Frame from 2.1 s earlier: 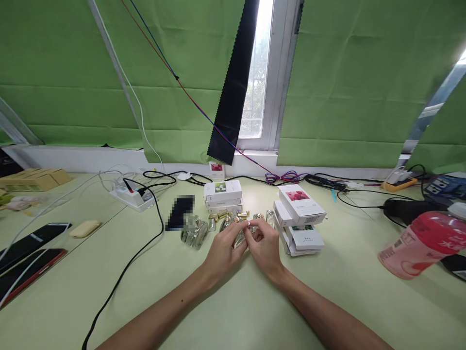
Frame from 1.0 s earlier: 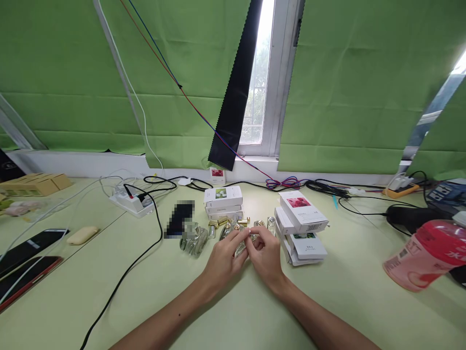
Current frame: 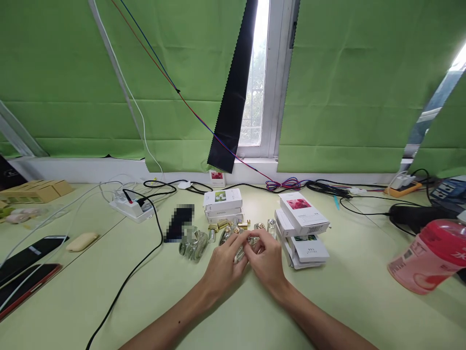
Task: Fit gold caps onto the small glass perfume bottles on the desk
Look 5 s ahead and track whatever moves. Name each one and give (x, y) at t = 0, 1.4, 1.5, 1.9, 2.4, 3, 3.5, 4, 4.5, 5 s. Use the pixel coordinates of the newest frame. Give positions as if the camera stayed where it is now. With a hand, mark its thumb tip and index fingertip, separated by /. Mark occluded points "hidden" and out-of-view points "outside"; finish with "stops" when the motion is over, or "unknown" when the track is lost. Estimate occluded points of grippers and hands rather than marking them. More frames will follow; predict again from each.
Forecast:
small glass perfume bottle: (245, 247) (245, 248) (245, 248) (245, 250) (255, 242) stops
left hand: (245, 252)/(254, 233) (243, 253)/(248, 232) (244, 253)/(248, 231) (245, 259)/(251, 238) (220, 235)/(228, 217) (223, 234)/(228, 219) (222, 244)/(225, 226) (222, 247)/(225, 226) (221, 248)/(232, 225) (221, 248)/(232, 224)
right hand: (247, 241)/(246, 239) (246, 241)/(247, 235) (247, 241)/(247, 235) (247, 241)/(247, 234) (249, 238)/(248, 229) (251, 238)/(248, 225) (251, 238)/(249, 226) stops

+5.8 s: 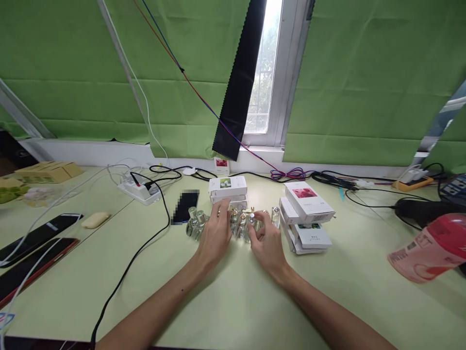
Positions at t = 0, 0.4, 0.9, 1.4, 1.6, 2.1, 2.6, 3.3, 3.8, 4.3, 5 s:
small glass perfume bottle: (256, 227) (252, 226) (248, 225) (246, 225) (247, 227) stops
left hand: (227, 214)/(234, 200) (235, 217)/(244, 211) (239, 220)/(243, 211) (239, 218)/(236, 209) (241, 219)/(238, 211) (244, 221)/(245, 212) (246, 224)/(250, 213) stops
right hand: (251, 226)/(251, 217) (247, 231)/(249, 217) (244, 233)/(246, 217) (242, 233)/(246, 218) (243, 234)/(246, 218) (244, 235)/(246, 218) stops

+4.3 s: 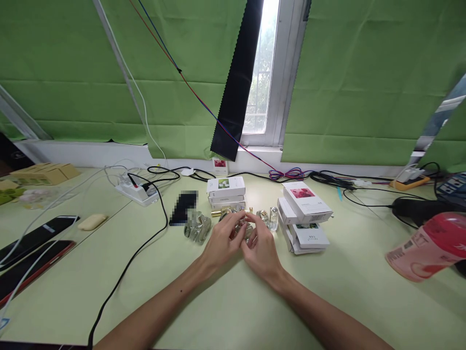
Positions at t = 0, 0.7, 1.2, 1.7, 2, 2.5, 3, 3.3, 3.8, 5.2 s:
left hand: (244, 225)/(250, 214) (245, 224)/(247, 214) (247, 228)/(246, 215) (244, 231)/(244, 211) (243, 231)/(244, 211) (243, 230)/(244, 213) (243, 231)/(244, 214) (244, 231)/(244, 214) (246, 231)/(245, 215) (246, 230)/(247, 229)
right hand: (244, 238)/(243, 215) (243, 238)/(244, 215) (255, 232)/(247, 217) (247, 228)/(245, 217) (246, 227)/(245, 217) (245, 228)/(240, 213) (245, 226)/(240, 214) stops

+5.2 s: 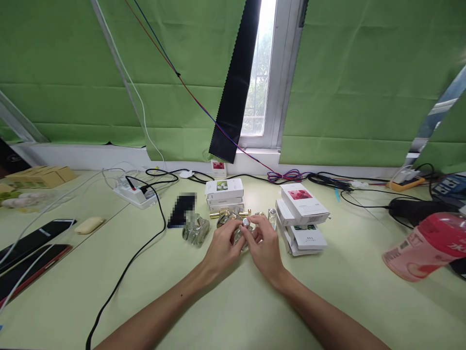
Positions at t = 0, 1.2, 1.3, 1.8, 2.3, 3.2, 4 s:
left hand: (244, 232)/(246, 231) (246, 232)/(245, 237) (246, 232)/(245, 238) (247, 232)/(248, 235) (248, 235)/(247, 240) (248, 235)/(247, 242) (247, 234)/(246, 244)

